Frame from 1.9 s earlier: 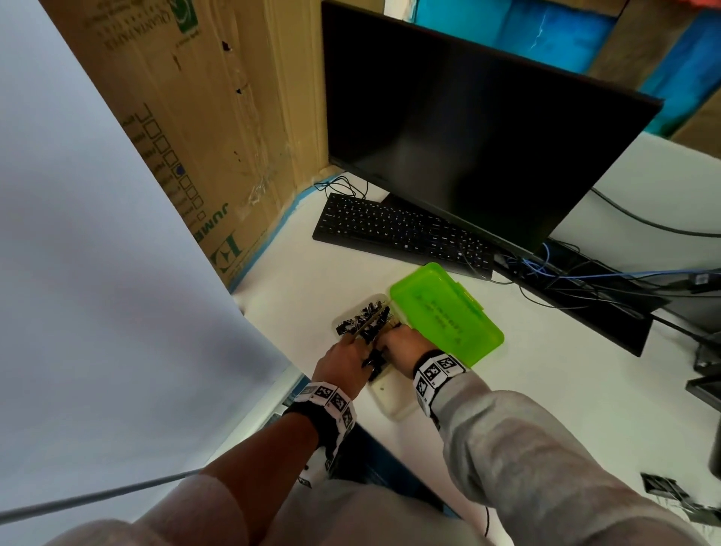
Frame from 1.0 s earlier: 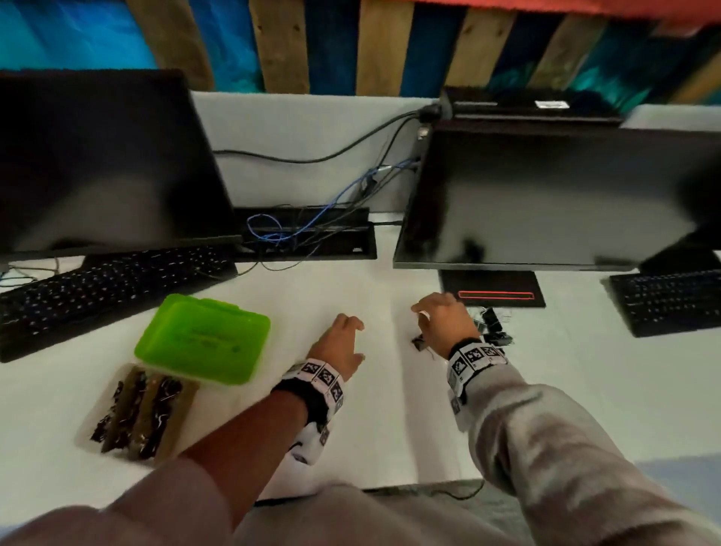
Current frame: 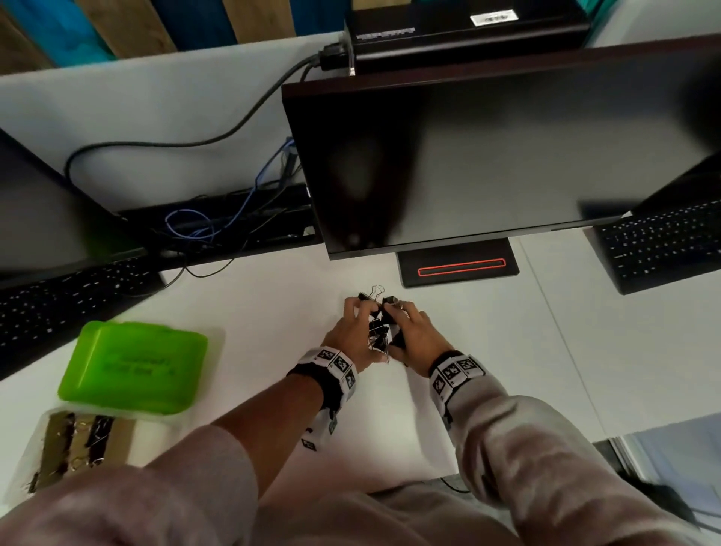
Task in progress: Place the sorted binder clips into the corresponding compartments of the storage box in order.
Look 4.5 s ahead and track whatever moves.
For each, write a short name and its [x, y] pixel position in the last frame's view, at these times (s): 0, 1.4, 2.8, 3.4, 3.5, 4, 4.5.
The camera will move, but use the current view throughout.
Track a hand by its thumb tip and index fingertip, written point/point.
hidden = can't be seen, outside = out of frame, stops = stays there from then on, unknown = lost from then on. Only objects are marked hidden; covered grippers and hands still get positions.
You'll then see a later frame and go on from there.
bunch of black binder clips: [381, 323] [337, 341] [277, 342] [158, 447] [159, 451] [174, 444] [167, 449]
black binder clip: hidden [418, 403] [296, 381] [103, 459] [98, 464] hidden hidden
left hand: [387, 360]/[377, 309] [321, 350]/[323, 353] [240, 367]/[233, 373] [84, 511]/[79, 501] [89, 514]/[86, 507] [102, 501]/[100, 481] [108, 498]/[100, 474]
right hand: [390, 349]/[387, 304] [406, 387]/[372, 365] [282, 366]/[282, 369] [81, 453]/[78, 449] [75, 460]/[67, 457] [113, 433]/[103, 443] [141, 459]/[128, 458]

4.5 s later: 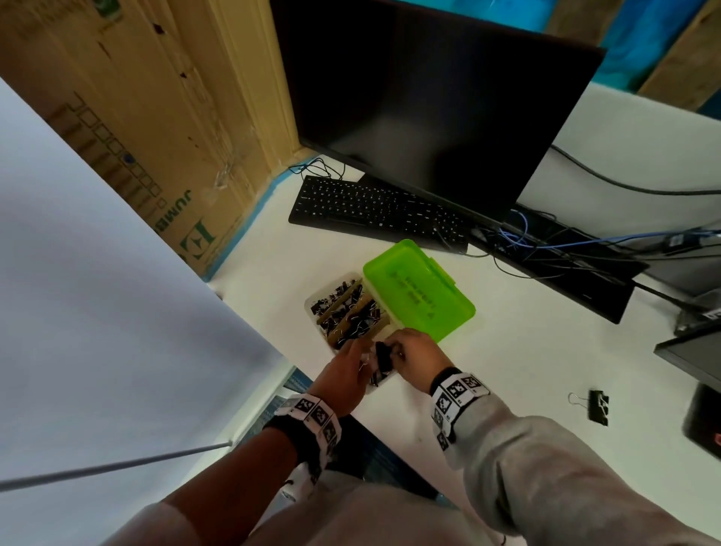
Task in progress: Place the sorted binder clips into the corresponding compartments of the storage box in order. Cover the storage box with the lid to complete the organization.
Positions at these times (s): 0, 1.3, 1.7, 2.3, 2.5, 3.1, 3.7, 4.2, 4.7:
clear compartment storage box: [353, 324] [353, 324] [353, 324] [353, 324] [353, 324] [353, 324] [352, 326] [361, 331] [373, 353]
green plastic box lid: [418, 290] [418, 290] [418, 290] [418, 290] [418, 290] [418, 290] [415, 288] [413, 288] [403, 289]
bunch of black binder clips: [381, 359] [379, 351] [388, 339] [379, 355] stops
black binder clip: [597, 406] [597, 406] [597, 406] [574, 401] [512, 389] hidden hidden hidden hidden
left hand: [371, 361]/[372, 341] [370, 365]/[377, 359] [380, 358]/[387, 350] [464, 376]/[476, 367] [470, 383]/[474, 354] [392, 362]/[391, 342] [363, 316]/[370, 311] [325, 282]/[319, 292] [335, 292]/[327, 307]
right hand: [395, 356]/[384, 346] [392, 332]/[387, 330] [400, 331]/[396, 318] [586, 411]/[585, 399] [519, 390]/[516, 386] [384, 365]/[400, 356] [396, 367]/[389, 354] [395, 368]/[392, 364] [468, 353]/[471, 338]

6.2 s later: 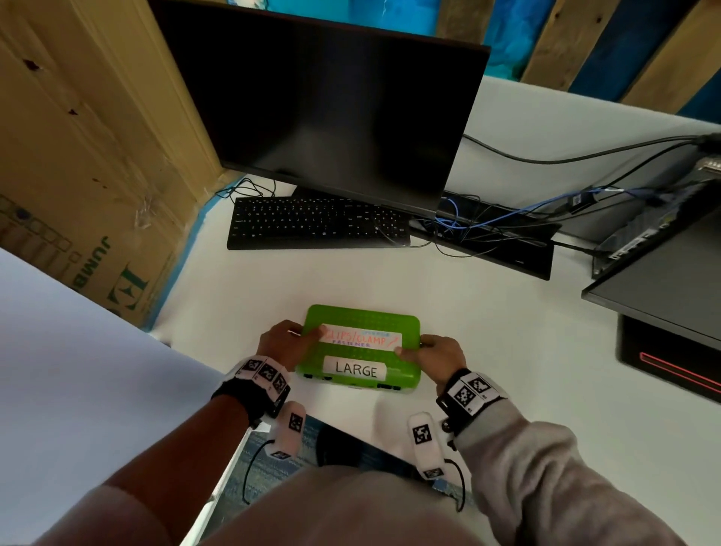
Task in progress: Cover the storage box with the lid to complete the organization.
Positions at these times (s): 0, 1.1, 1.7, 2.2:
clear compartment storage box: [358, 374] [368, 382] [375, 366] hidden
green plastic box lid: [360, 346] [368, 351] [374, 337] [374, 338]
left hand: [325, 327]/[305, 333] [328, 347]/[309, 338] [338, 344]/[318, 317] [367, 379]/[364, 341]
right hand: [394, 353]/[406, 344] [408, 364]/[419, 347] [384, 359]/[431, 336] [392, 379]/[396, 335]

